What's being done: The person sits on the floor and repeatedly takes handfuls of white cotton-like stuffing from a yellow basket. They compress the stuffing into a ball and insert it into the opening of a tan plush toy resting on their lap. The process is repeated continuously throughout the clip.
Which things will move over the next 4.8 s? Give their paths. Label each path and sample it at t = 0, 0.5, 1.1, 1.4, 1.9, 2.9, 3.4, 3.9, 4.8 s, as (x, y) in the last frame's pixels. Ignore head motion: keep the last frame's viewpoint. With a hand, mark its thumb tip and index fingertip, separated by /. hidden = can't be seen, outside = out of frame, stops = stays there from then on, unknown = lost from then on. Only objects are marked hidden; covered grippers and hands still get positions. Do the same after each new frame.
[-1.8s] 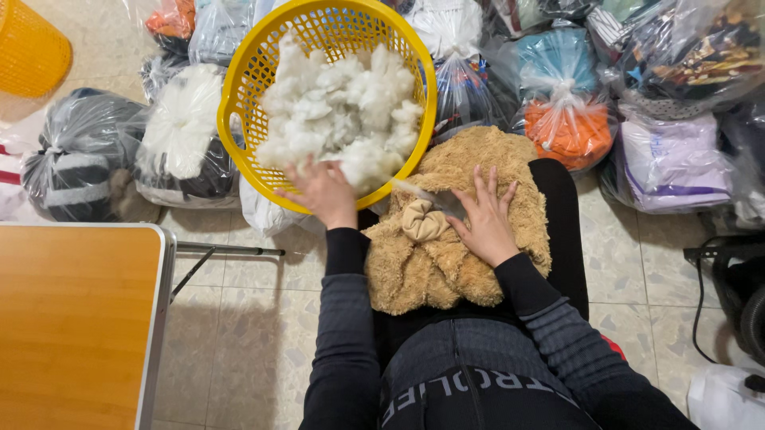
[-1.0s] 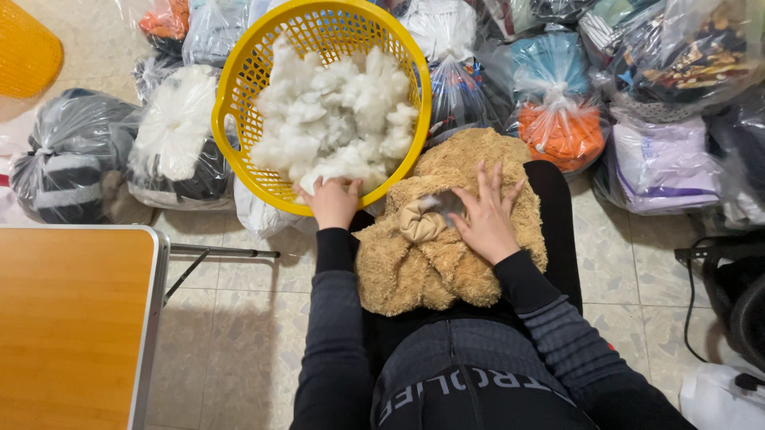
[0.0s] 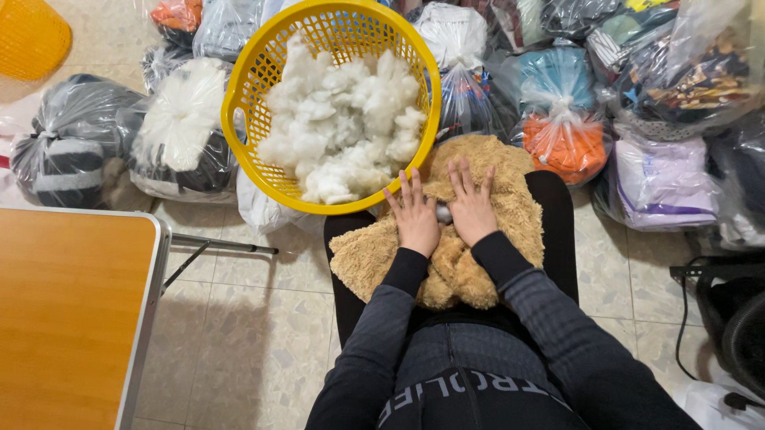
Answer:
white stuffing clump: hidden (452, 221) (432, 200) (434, 206) (435, 211) hidden hidden hidden hidden
left hand: (434, 218)/(429, 209) (431, 229)/(432, 234) (398, 222)/(402, 205) (414, 230)/(414, 221) (434, 232)/(417, 205) (373, 156)/(318, 146) (427, 209)/(420, 191) (424, 210)/(418, 189) (366, 180)/(343, 164)
right hand: (455, 209)/(459, 212) (467, 223)/(460, 229) (449, 216)/(463, 188) (467, 194)/(475, 192) (460, 213)/(459, 213) (455, 221)/(459, 208) (434, 194)/(457, 170) (438, 199)/(440, 202) (443, 213)/(450, 200)

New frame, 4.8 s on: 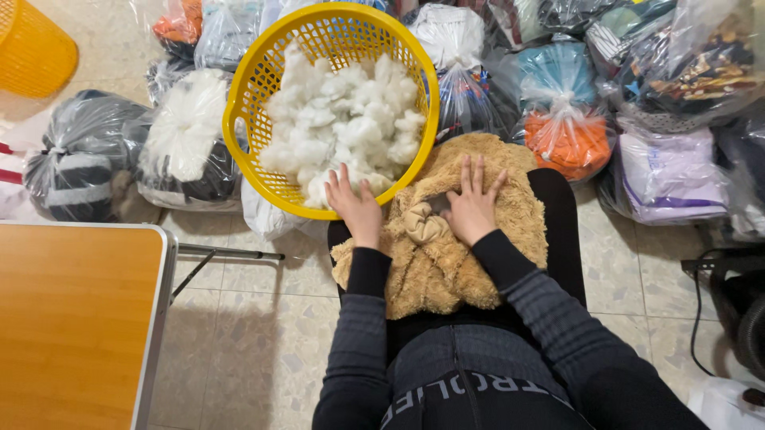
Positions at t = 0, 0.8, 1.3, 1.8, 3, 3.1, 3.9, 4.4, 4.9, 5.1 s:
left hand: (366, 182)/(342, 166) (405, 210)/(404, 198) (444, 230)/(438, 201) (426, 221)/(428, 210) (450, 226)/(448, 217) (457, 232)/(449, 218) (463, 239)/(466, 232) (449, 260)/(432, 257) (436, 265)/(435, 233) (439, 263)/(438, 244)
right hand: (444, 212)/(451, 199) (455, 210)/(455, 216) (459, 217)/(453, 217) (468, 213)/(458, 200) (480, 213)/(475, 214) (488, 214)/(482, 210) (496, 242)/(486, 232) (489, 250)/(496, 255) (467, 260)/(488, 251) (475, 250)/(472, 236)

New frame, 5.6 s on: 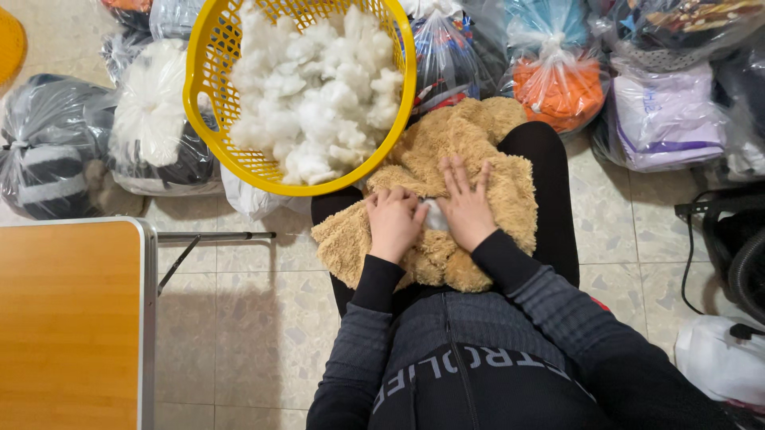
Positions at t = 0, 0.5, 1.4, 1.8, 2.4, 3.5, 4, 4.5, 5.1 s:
white stuffing clump: (434, 215) (435, 212) (428, 191) (432, 197) (424, 197) (419, 186) (350, 102) hidden hidden
left hand: (428, 209)/(418, 205) (418, 223)/(416, 216) (403, 195)/(397, 179) (440, 214)/(431, 175) (405, 206)/(412, 189) (429, 202)/(400, 167) (358, 132)/(316, 129) (431, 207)/(431, 204) (406, 217)/(403, 209)
right hand: (457, 215)/(451, 209) (452, 215)/(448, 214) (432, 220)/(440, 175) (442, 210)/(441, 194) (451, 208)/(453, 205) (447, 199)/(444, 179) (433, 193)/(435, 174) (448, 209)/(447, 186) (435, 204)/(440, 200)

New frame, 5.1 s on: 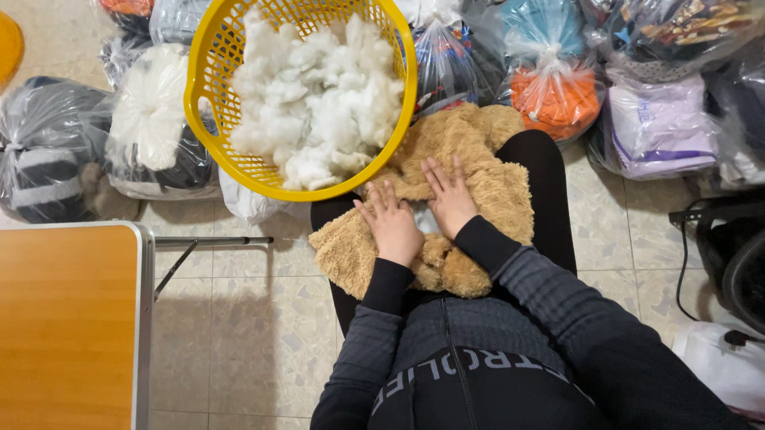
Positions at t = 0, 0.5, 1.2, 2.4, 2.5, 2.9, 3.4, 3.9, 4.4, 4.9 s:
white stuffing clump: (426, 221) (426, 216) (438, 187) hidden hidden hidden hidden hidden hidden hidden
large white stuffing clump: hidden hidden hidden hidden hidden hidden (415, 241) (417, 235) (434, 218) (447, 195)
left hand: (406, 221)/(403, 213) (403, 223)/(402, 216) (422, 219)/(403, 181) (423, 206)/(426, 201) (425, 218)/(424, 217) (397, 224)/(394, 230) (407, 241)/(400, 227) (396, 247)/(398, 225) (412, 228)/(411, 230) (421, 211)/(419, 200)
right hand: (434, 209)/(440, 204) (437, 229)/(447, 218) (429, 202)/(438, 181) (443, 222)/(446, 210) (449, 224)/(448, 210) (431, 230)/(423, 220) (427, 238)/(424, 232) (422, 234)/(423, 221) (431, 225)/(435, 204) (458, 200)/(459, 175)

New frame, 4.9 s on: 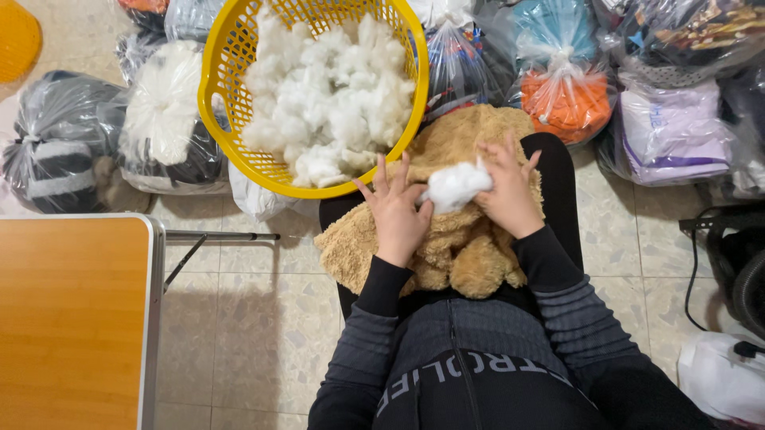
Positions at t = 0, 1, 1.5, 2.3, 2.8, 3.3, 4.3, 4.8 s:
large white stuffing clump: (455, 188) (440, 195) (431, 199) (400, 191) (424, 190) (388, 184) (331, 148) (331, 148)
left hand: (429, 203)/(427, 192) (426, 193)/(426, 177) (421, 193)/(424, 182) (338, 181)/(345, 175) (444, 220)/(404, 170) (367, 196)/(367, 179) (310, 134)/(265, 132) (397, 192)/(404, 187)
right hand: (467, 193)/(469, 168) (458, 238)/(478, 170) (443, 224)/(440, 175) (459, 182)/(462, 188) (448, 180)/(449, 185) (433, 228)/(441, 163) (431, 220)/(436, 184) (436, 207)/(443, 203)

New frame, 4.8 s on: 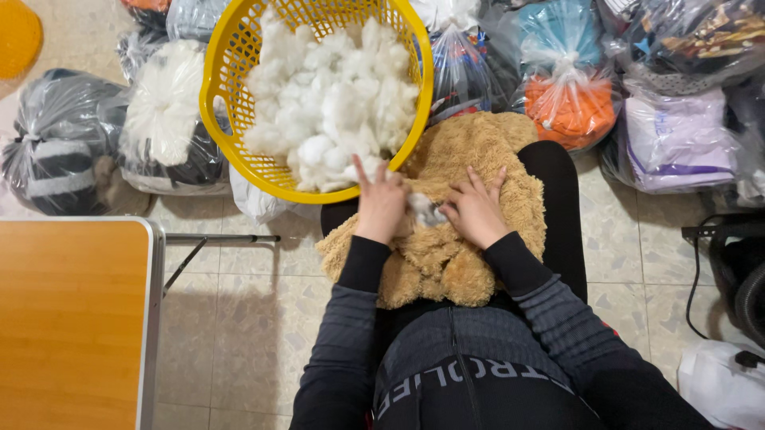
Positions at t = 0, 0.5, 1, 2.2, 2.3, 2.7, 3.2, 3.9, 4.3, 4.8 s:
small white stuffing tuft: hidden hidden (438, 213) (447, 203) (445, 201) (423, 199) (401, 193) (401, 173) hidden hidden
left hand: (400, 197)/(407, 192) (294, 144)/(288, 143) (363, 168)/(353, 153) (437, 202)/(443, 190) (434, 200)/(438, 185) (416, 198)/(421, 188) (394, 197)/(397, 190) (404, 181)/(405, 173) (332, 123)/(284, 107) (429, 218)/(422, 219)
right hand: (439, 212)/(446, 209) (445, 233)/(450, 209) (454, 216)/(445, 217) (457, 196)/(447, 197) (451, 191)/(444, 194) (425, 207)/(431, 191) (438, 219)/(443, 220) (430, 175)/(434, 179) (453, 229)/(472, 233) (442, 220)/(453, 216)

